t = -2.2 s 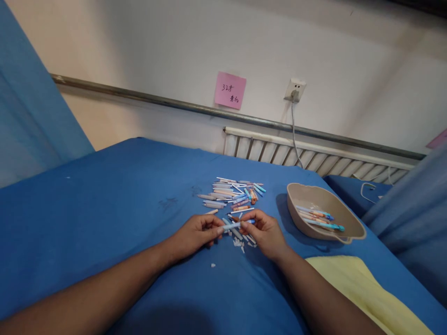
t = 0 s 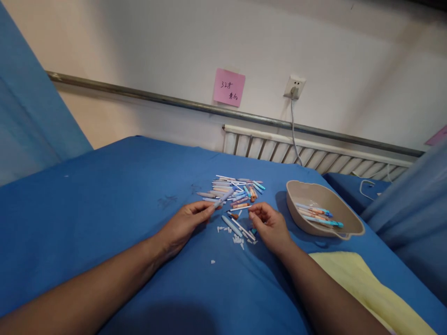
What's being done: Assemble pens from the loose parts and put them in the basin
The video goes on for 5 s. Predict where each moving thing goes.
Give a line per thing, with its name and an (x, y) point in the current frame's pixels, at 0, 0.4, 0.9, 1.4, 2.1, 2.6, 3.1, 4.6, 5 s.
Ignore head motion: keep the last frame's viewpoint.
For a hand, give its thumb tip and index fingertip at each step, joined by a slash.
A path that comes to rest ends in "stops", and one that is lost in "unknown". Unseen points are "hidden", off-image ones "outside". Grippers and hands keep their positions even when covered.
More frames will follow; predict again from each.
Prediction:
lavender pen barrel: (219, 203) (217, 207) (214, 209) (213, 210) (215, 209) (217, 207) (223, 212) (225, 222) (224, 223)
purple pen top with brown figure: hidden hidden hidden hidden hidden hidden (243, 199) (247, 215) (247, 218)
left hand: (217, 209)/(221, 210) (220, 214)/(219, 216) (218, 213)/(218, 211) (217, 213)/(218, 213) (218, 213)/(219, 215) (219, 214)/(219, 215) (223, 220)/(222, 218) (223, 227)/(228, 229) (225, 229)/(228, 232)
right hand: (250, 215)/(249, 211) (255, 233)/(255, 235) (255, 234)/(256, 237) (260, 219)/(261, 224) (237, 229)/(228, 220) (244, 224)/(240, 220) (249, 210)/(248, 206) (251, 211)/(248, 214) (251, 211)/(253, 223)

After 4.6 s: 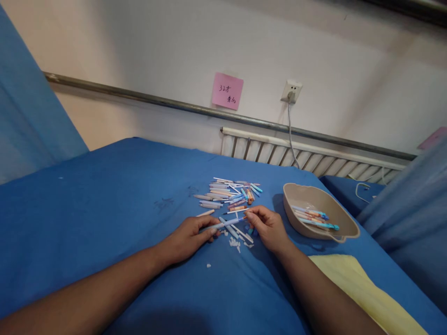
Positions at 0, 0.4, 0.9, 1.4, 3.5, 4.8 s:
lavender pen barrel: (221, 225) (221, 227) (223, 220) (295, 179) hidden hidden
purple pen top with brown figure: (244, 219) (244, 221) (241, 211) (313, 166) hidden hidden
left hand: (220, 231)/(225, 233) (222, 232)/(224, 235) (224, 226)/(226, 230) (295, 189)/(291, 188) (265, 210)/(265, 205) (213, 226)/(220, 221)
right hand: (248, 215)/(245, 217) (248, 215)/(250, 226) (237, 226)/(242, 228) (239, 219)/(241, 227) (246, 205)/(241, 212) (245, 233)/(244, 235)

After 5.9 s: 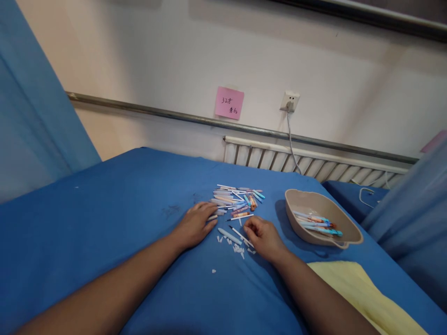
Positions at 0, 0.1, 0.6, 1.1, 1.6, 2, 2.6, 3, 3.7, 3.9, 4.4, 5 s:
light blue pen barrel: (230, 236) (230, 236) (230, 236) (230, 236) (230, 236) (230, 236) (230, 236) (230, 236) (230, 236) (233, 237) (223, 219) (221, 219)
white pen refill: (242, 236) (242, 236) (242, 236) (242, 236) (242, 236) (242, 236) (242, 236) (242, 236) (243, 229) (246, 219) stops
white pen refill: hidden hidden hidden hidden hidden hidden (234, 243) (230, 250) (236, 252) stops
left hand: (217, 221)/(221, 209) (217, 223)/(221, 213) (214, 222)/(219, 217) (204, 208)/(207, 207) (198, 205)/(202, 203) (197, 204)/(201, 202) (204, 213)/(208, 212) (205, 214)/(208, 213) (212, 227)/(215, 225) (229, 234)/(232, 234) (218, 221)/(221, 220) (216, 220)/(219, 220)
right hand: (247, 228)/(246, 232) (247, 228)/(246, 232) (246, 229)/(246, 233) (237, 216)/(234, 217) (230, 209)/(229, 210) (223, 208)/(224, 208) (245, 250)/(244, 252) (238, 250)/(241, 251) (251, 235)/(250, 233) (252, 226)/(251, 224) (256, 212)/(257, 216) (256, 212)/(257, 217)

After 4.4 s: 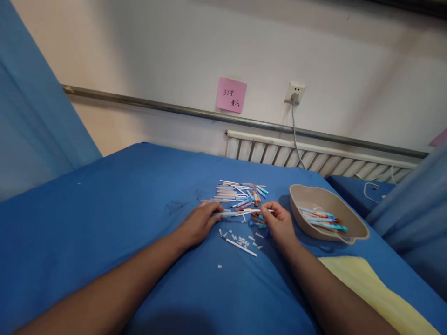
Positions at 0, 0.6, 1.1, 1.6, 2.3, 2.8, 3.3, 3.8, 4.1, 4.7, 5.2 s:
light blue pen barrel: (227, 214) (224, 214) (230, 217) (230, 224) (218, 209) (218, 212) (218, 211) (217, 208) stops
white pen refill: (253, 211) (252, 212) (248, 216) (250, 218) (252, 220) (249, 233) stops
white pen refill: (241, 248) (241, 248) (241, 248) (241, 248) (241, 248) (236, 245) (237, 238) (243, 227) (248, 215) stops
left hand: (222, 216)/(225, 216) (221, 216)/(223, 215) (224, 219)/(227, 219) (230, 227)/(234, 223) (216, 211)/(217, 209) (216, 214)/(219, 212) (216, 213)/(218, 211) (217, 211)/(216, 209) stops
right hand: (261, 208)/(262, 212) (261, 208)/(262, 213) (255, 213)/(253, 218) (246, 225)/(240, 223) (258, 218)/(254, 219) (245, 247)/(242, 245) (246, 240)/(239, 240) (245, 229)/(242, 232) (250, 218)/(248, 219) stops

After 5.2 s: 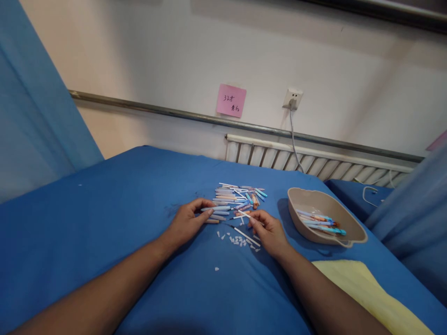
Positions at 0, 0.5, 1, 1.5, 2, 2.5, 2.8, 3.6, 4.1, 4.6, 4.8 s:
light blue pen barrel: (216, 208) (218, 212) (230, 238) (236, 244) (228, 216) stops
white pen refill: (247, 215) (246, 219) (245, 237) (253, 241) (235, 204) stops
left hand: (216, 210)/(216, 208) (216, 213)/(218, 212) (233, 240)/(240, 240) (237, 252)/(239, 254) (229, 224)/(229, 224) (227, 221)/(228, 219) stops
right hand: (251, 220)/(247, 220) (251, 222)/(245, 221) (241, 234)/(235, 223) (280, 204)/(251, 206) (277, 204)/(274, 201) (268, 211)/(266, 210) (271, 215)/(269, 215) (267, 221)/(265, 220) (272, 217)/(269, 215) stops

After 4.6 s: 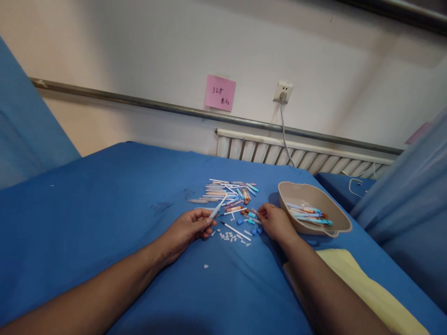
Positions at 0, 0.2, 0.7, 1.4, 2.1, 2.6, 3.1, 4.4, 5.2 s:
light blue pen barrel: (213, 214) (214, 214) (214, 213) (213, 212) (214, 214) (219, 220) (218, 224) stops
white pen refill: (222, 201) (222, 201) (223, 202) (221, 200) (223, 204) (234, 213) hidden hidden hidden
pink patterned pen top: hidden (255, 213) (258, 205) (241, 227) (241, 227) (241, 227) (241, 227) hidden hidden
peach pen top: hidden hidden hidden hidden (238, 202) (247, 211) (241, 219) (239, 223) (240, 225)
left hand: (215, 220)/(216, 218) (215, 221)/(216, 219) (215, 219)/(216, 220) (215, 219)/(215, 218) (215, 221)/(215, 219) (217, 227)/(221, 224) (217, 229)/(222, 228) (221, 228)/(223, 227) (220, 228)/(220, 217)
right hand: (260, 214)/(259, 213) (259, 215)/(259, 213) (259, 203)/(256, 202) (247, 218)/(243, 217) (239, 204)/(239, 207) (253, 206)/(249, 212) (246, 215)/(243, 219) (234, 225)/(231, 225) (234, 227)/(232, 228)

